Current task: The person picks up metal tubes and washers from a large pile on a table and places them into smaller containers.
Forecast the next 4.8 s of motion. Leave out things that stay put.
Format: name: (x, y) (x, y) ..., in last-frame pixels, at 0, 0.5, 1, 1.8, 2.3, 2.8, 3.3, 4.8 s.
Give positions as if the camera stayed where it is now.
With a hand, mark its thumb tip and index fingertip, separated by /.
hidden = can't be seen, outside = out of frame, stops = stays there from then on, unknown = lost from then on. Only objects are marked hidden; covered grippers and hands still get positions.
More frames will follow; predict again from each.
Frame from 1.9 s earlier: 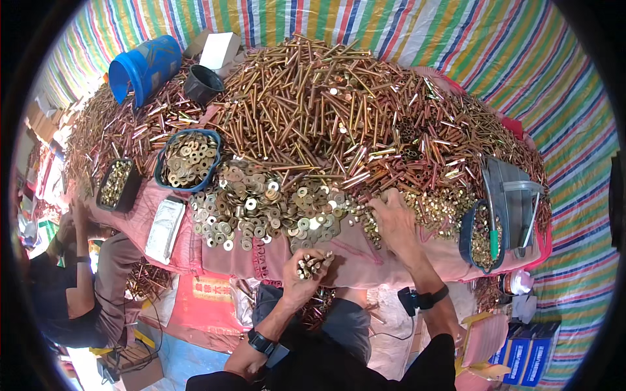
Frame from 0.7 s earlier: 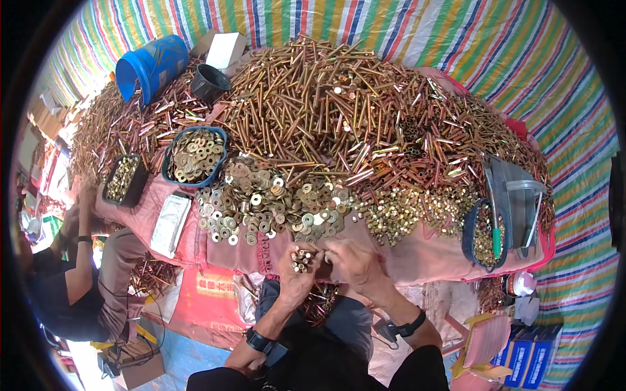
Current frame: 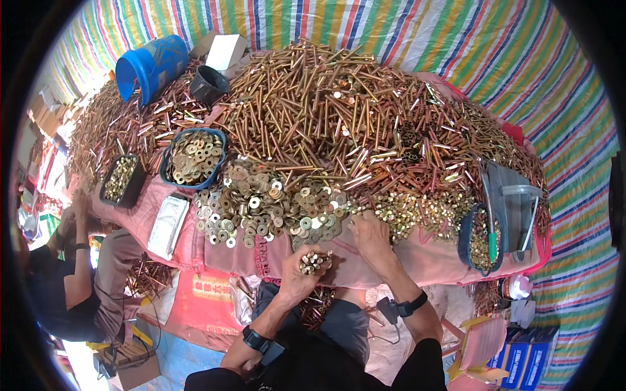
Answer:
small brass nut: (354, 217) (357, 230) (334, 251) (332, 255) hidden hidden hidden hidden
right hand: (353, 227)/(356, 223) (349, 235)/(350, 229) (338, 255)/(337, 245) (327, 261)/(337, 250) (324, 262)/(333, 252) (326, 268)/(336, 255) (327, 267)/(339, 257) (331, 241)/(333, 248)

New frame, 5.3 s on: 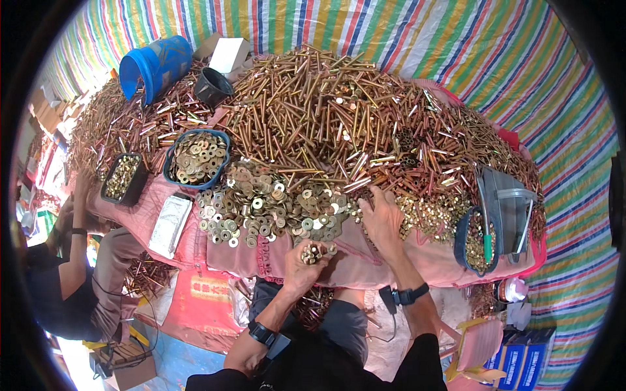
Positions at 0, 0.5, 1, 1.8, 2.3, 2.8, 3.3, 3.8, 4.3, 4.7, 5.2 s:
copper-colored metal tube: (370, 196) (353, 246) (363, 225) (331, 249) hidden hidden hidden hidden hidden hidden hidden
small brass nut: hidden hidden hidden hidden (345, 212) (345, 233) (334, 244) (332, 245) hidden hidden hidden
right hand: (362, 201)/(373, 194) (362, 252)/(366, 243) (354, 240)/(372, 208) (344, 240)/(342, 232) (349, 218)/(351, 215) (347, 237)/(345, 231) (337, 246)/(338, 238) (335, 247)/(340, 238) (329, 255)/(339, 242) (329, 256)/(335, 246) (344, 256)/(350, 255)

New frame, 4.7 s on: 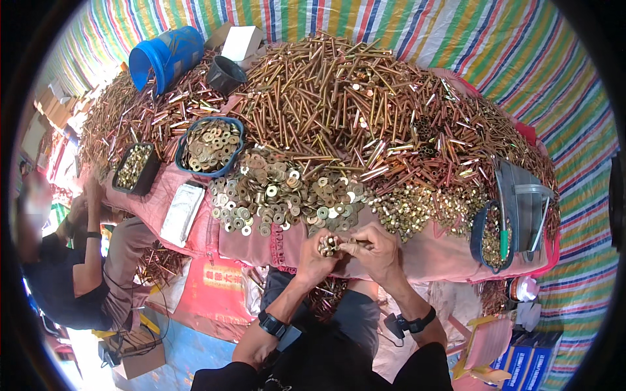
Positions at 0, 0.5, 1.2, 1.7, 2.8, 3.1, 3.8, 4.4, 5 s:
copper-colored metal tube: hidden hidden hidden hidden (376, 213) (372, 243) (355, 221) (338, 246) hidden
flat metal washer: hidden hidden (348, 208) (341, 240) (339, 239) (339, 237) (341, 240) hidden hidden
right hand: (344, 246)/(351, 236) (359, 246)/(365, 246) (348, 211)/(348, 209) (345, 235)/(346, 246) (372, 221)/(378, 212) (378, 245)/(382, 234) (349, 233)/(367, 194) (346, 244)/(341, 226) (388, 239)/(393, 235)

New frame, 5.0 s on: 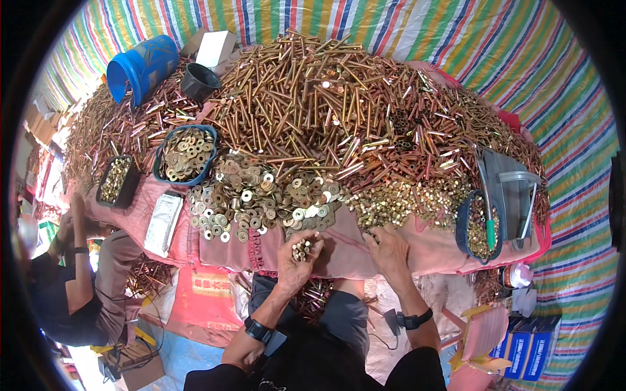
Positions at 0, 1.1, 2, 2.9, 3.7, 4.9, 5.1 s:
small brass nut: (368, 232) (329, 238) (327, 241) hidden hidden hidden hidden
left hand: (320, 245)/(317, 234) (324, 250)/(325, 238) (325, 251)/(324, 241) (320, 248)/(316, 238) (318, 252)/(313, 244) (317, 251)/(307, 248) (318, 251)/(307, 248)
right hand: (369, 237)/(374, 232) (331, 239)/(330, 230) (326, 248)/(328, 239) (327, 254)/(327, 252) (319, 239)/(317, 238) (354, 195)/(353, 191) (354, 205)/(356, 200)

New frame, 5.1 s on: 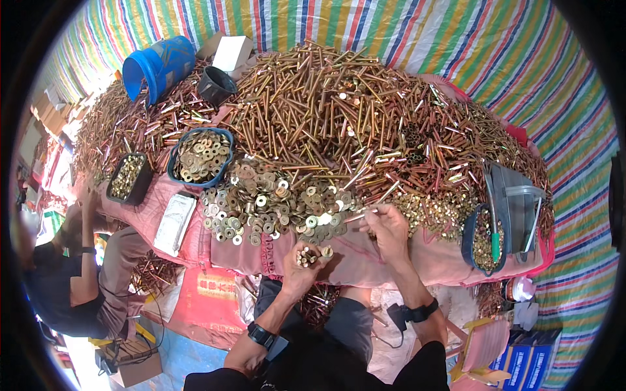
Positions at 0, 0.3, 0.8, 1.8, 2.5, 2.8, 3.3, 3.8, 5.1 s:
copper-colored metal tube: (359, 216) (344, 253) (343, 249) (327, 254) hidden hidden hidden hidden hidden
small brass nut: hidden hidden hidden hidden hidden (345, 239) (335, 247) stops
left hand: (328, 258)/(318, 254) (326, 259)/(316, 254) (328, 258)/(318, 255) (329, 259)/(320, 254) (323, 254)/(317, 242) (323, 255)/(320, 243) (328, 257)/(328, 244) (329, 258)/(329, 247) (329, 261)/(329, 253)
right hand: (365, 215)/(368, 210) (341, 253)/(345, 247) (355, 251)/(353, 246) (338, 254)/(338, 242) (370, 242)/(367, 230) (348, 245)/(348, 237) (340, 254)/(333, 244) (338, 250)/(336, 238) (334, 252)/(338, 243)

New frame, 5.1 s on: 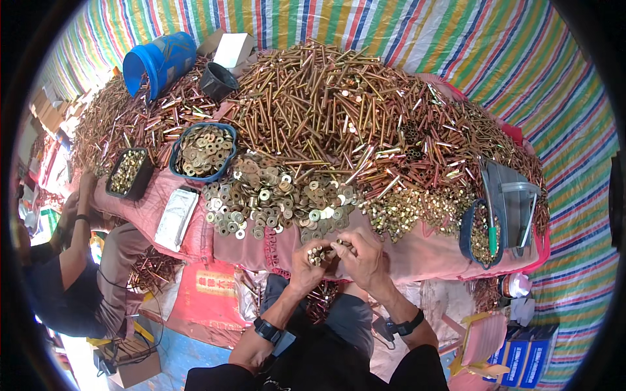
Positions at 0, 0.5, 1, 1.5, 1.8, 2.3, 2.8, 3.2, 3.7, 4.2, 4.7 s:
flat metal washer: hidden hidden hidden hidden hidden hidden hidden hidden (347, 211) (336, 239) (332, 244)
right hand: (337, 245)/(341, 235) (338, 246)/(338, 236) (337, 249)/(341, 241) (333, 252)/(339, 238) (328, 255)/(339, 242) (329, 253)/(344, 244) (344, 243)/(352, 239) (350, 196)/(357, 192) (348, 211)/(352, 212) (338, 235)/(340, 234) (393, 199)/(395, 195)

